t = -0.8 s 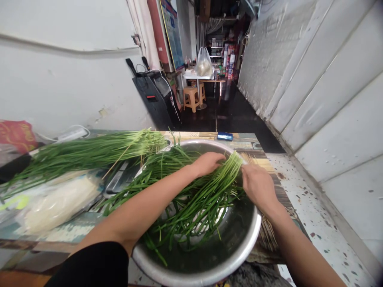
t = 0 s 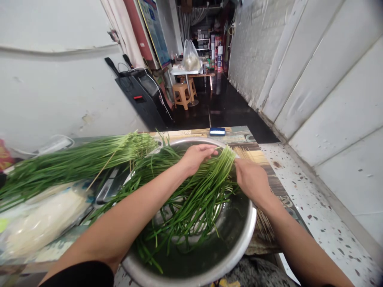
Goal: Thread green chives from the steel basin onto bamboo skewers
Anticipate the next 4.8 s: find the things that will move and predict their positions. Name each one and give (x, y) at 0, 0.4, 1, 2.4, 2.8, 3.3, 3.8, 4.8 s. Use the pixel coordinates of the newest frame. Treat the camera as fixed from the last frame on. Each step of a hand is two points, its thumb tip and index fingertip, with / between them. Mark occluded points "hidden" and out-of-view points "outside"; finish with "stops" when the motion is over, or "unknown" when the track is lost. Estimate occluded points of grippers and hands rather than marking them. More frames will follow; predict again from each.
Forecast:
left hand: (215, 150)/(217, 148) (214, 150)/(217, 148) (215, 151)/(216, 150) (221, 153)/(218, 151) (221, 149)/(221, 150) (224, 150)/(227, 153) (225, 151)/(227, 156) (219, 163)/(221, 162)
right hand: (237, 165)/(236, 170) (237, 165)/(236, 170) (237, 166)/(236, 171) (237, 166)/(234, 170) (237, 165)/(234, 168) (236, 164)/(231, 163) (243, 172)/(235, 167) (243, 174)/(242, 178)

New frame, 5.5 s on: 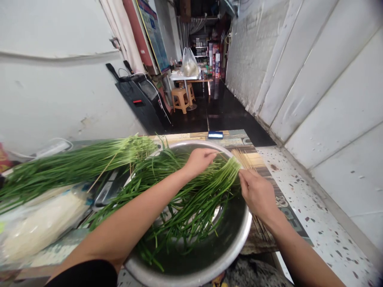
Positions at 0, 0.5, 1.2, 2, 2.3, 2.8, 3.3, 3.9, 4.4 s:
left hand: (215, 155)/(218, 153) (216, 153)/(216, 154) (215, 152)/(219, 153) (216, 153)/(219, 152) (217, 153)/(219, 152) (218, 153)/(219, 151) (220, 156)/(222, 153) (211, 161)/(212, 163) (213, 156)/(216, 157)

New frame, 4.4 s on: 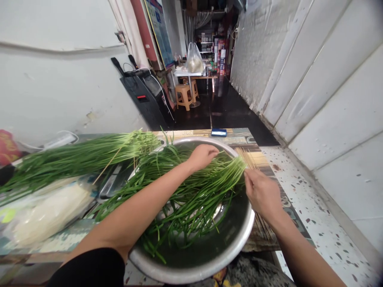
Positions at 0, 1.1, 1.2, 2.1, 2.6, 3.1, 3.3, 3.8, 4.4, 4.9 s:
left hand: (217, 153)/(220, 155) (222, 153)/(222, 152) (222, 153)/(222, 151) (221, 153)/(222, 151) (221, 153)/(222, 151) (221, 153)/(222, 151) (221, 154)/(222, 151) (221, 155)/(223, 152) (213, 161)/(214, 159) (216, 159)/(217, 159)

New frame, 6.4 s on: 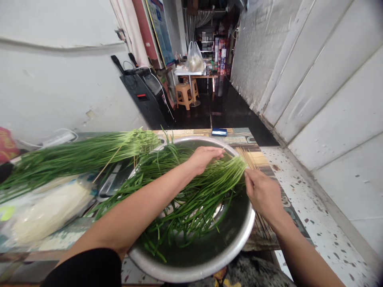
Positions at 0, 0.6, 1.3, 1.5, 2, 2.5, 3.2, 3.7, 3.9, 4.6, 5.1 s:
single green chive stalk: hidden hidden hidden hidden hidden hidden (223, 151) (222, 149) (222, 149) (230, 159) hidden
left hand: (224, 151)/(225, 152) (224, 151)/(225, 152) (228, 157)/(229, 156) (226, 159)/(232, 159) (213, 161)/(214, 160) (210, 155)/(211, 157) (221, 153)/(223, 152) (221, 153)/(222, 150) (221, 153)/(223, 150) (228, 160)/(231, 159) (207, 160)/(208, 160)

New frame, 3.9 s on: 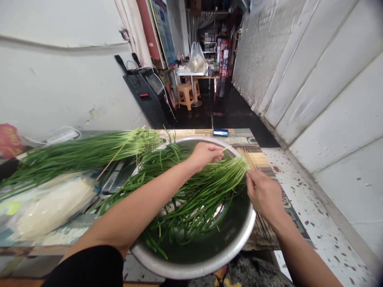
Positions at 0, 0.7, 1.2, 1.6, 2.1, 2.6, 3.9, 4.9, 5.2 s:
single green chive stalk: (224, 149) (231, 159) hidden hidden hidden hidden hidden hidden hidden
left hand: (223, 153)/(224, 150) (229, 160)/(232, 159) (208, 160)/(209, 159) (214, 153)/(218, 155) (223, 154)/(224, 153) (222, 153)/(223, 153) (213, 162)/(213, 162) (218, 153)/(219, 154) (222, 154)/(223, 155)

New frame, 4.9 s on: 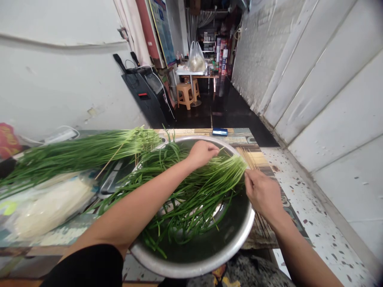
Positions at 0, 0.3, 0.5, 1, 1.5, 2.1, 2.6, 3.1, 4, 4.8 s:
left hand: (217, 152)/(219, 153) (221, 153)/(222, 155) (220, 152)/(221, 154) (220, 153)/(222, 154) (220, 153)/(222, 154) (221, 153)/(222, 155) (224, 158)/(230, 160) (209, 159)/(210, 160) (223, 153)/(224, 151) (223, 153)/(223, 153)

